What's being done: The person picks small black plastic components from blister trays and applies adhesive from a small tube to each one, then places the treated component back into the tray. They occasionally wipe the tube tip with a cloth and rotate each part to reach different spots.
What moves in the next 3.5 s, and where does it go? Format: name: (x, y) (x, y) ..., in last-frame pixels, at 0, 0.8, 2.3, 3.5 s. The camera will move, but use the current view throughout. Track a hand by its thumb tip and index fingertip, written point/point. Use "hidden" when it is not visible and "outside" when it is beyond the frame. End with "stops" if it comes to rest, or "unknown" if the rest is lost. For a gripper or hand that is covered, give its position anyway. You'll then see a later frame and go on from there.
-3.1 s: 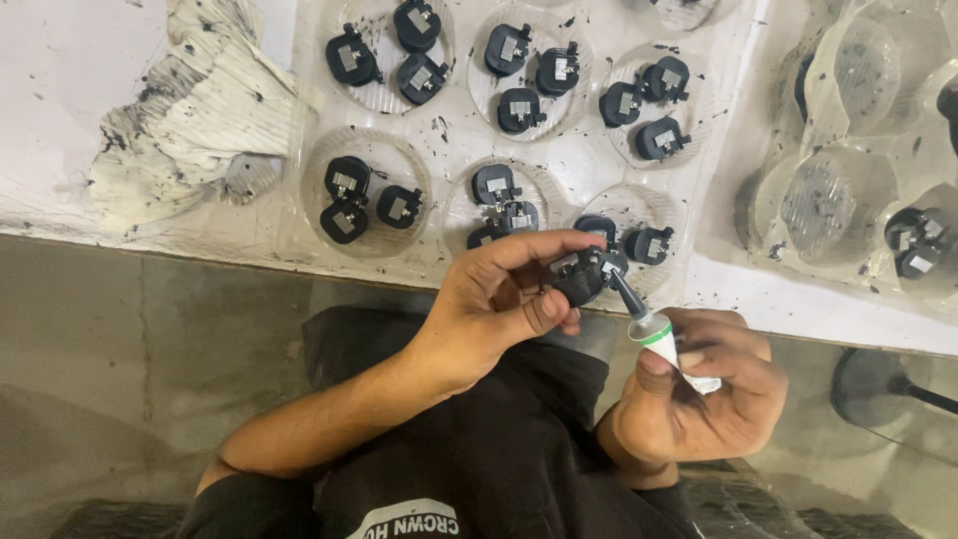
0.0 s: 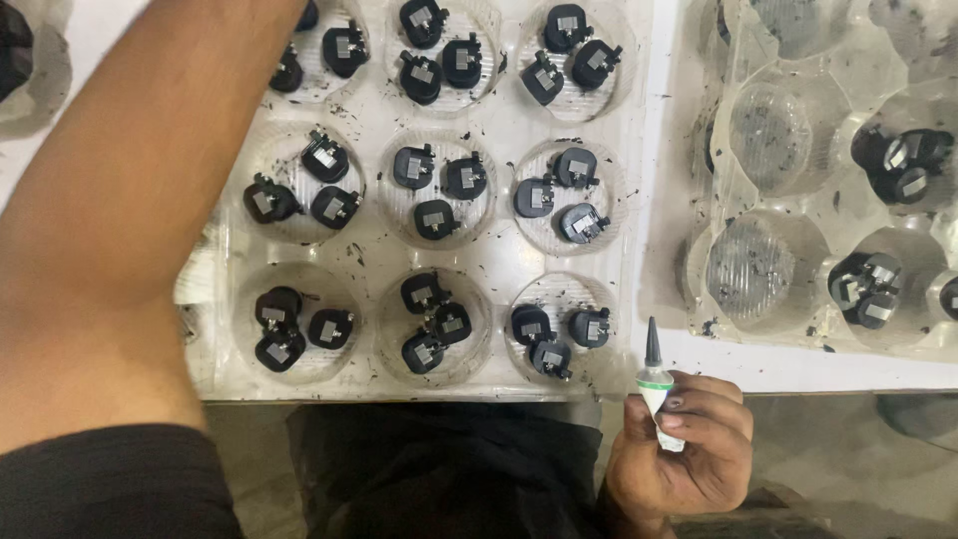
small white adhesive tube with black nozzle: (656, 389) (578, 416) (573, 421) (586, 443)
black plastic component: hidden (509, 331) (512, 346) (523, 404)
left hand: (497, 43)/outside (510, 365)/(507, 297) (517, 381)/(510, 313) (510, 445)/(539, 372)
right hand: (632, 394)/(669, 418) (576, 423)/(613, 445) (579, 413)/(600, 451) (585, 447)/(637, 464)

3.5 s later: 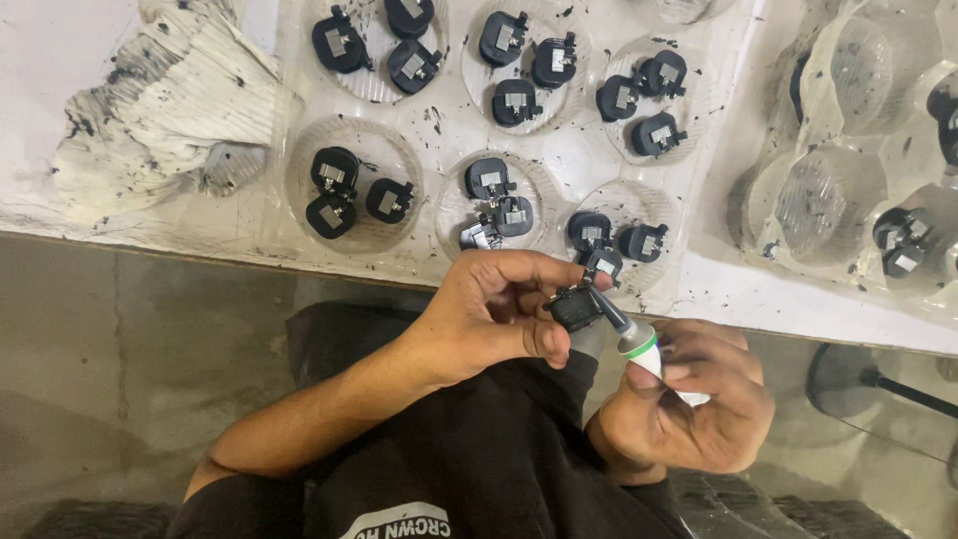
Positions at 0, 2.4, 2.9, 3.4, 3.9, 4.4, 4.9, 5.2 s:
small white adhesive tube with black nozzle: (641, 346) (668, 299) (666, 309) (668, 322) (656, 355) (641, 349) stops
black plastic component: hidden hidden hidden hidden (604, 257) (590, 275) stops
right hand: (644, 347)/(686, 369) (651, 306)/(686, 324) (647, 318)/(699, 342) (658, 333)/(693, 352) (648, 358)/(684, 389) (637, 346)/(675, 381) stops

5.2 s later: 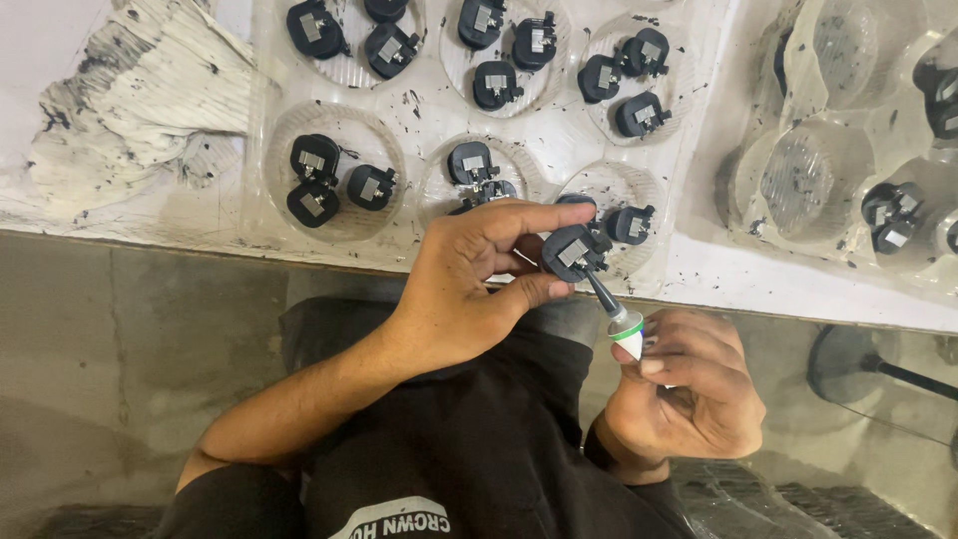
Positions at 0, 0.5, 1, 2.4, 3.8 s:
small white adhesive tube with black nozzle: (626, 328) (649, 333) (672, 344) (666, 358) (666, 343)
black plastic component: (572, 253) (576, 267) (578, 280) (578, 283) (580, 272)
left hand: (558, 288)/(585, 213) (569, 296)/(592, 231) (558, 294)/(598, 256) (564, 300)/(601, 266) (566, 283)/(599, 241)
right hand: (619, 326)/(659, 358) (641, 355)/(720, 362) (647, 380)/(707, 379) (661, 365)/(700, 372) (664, 347)/(708, 358)

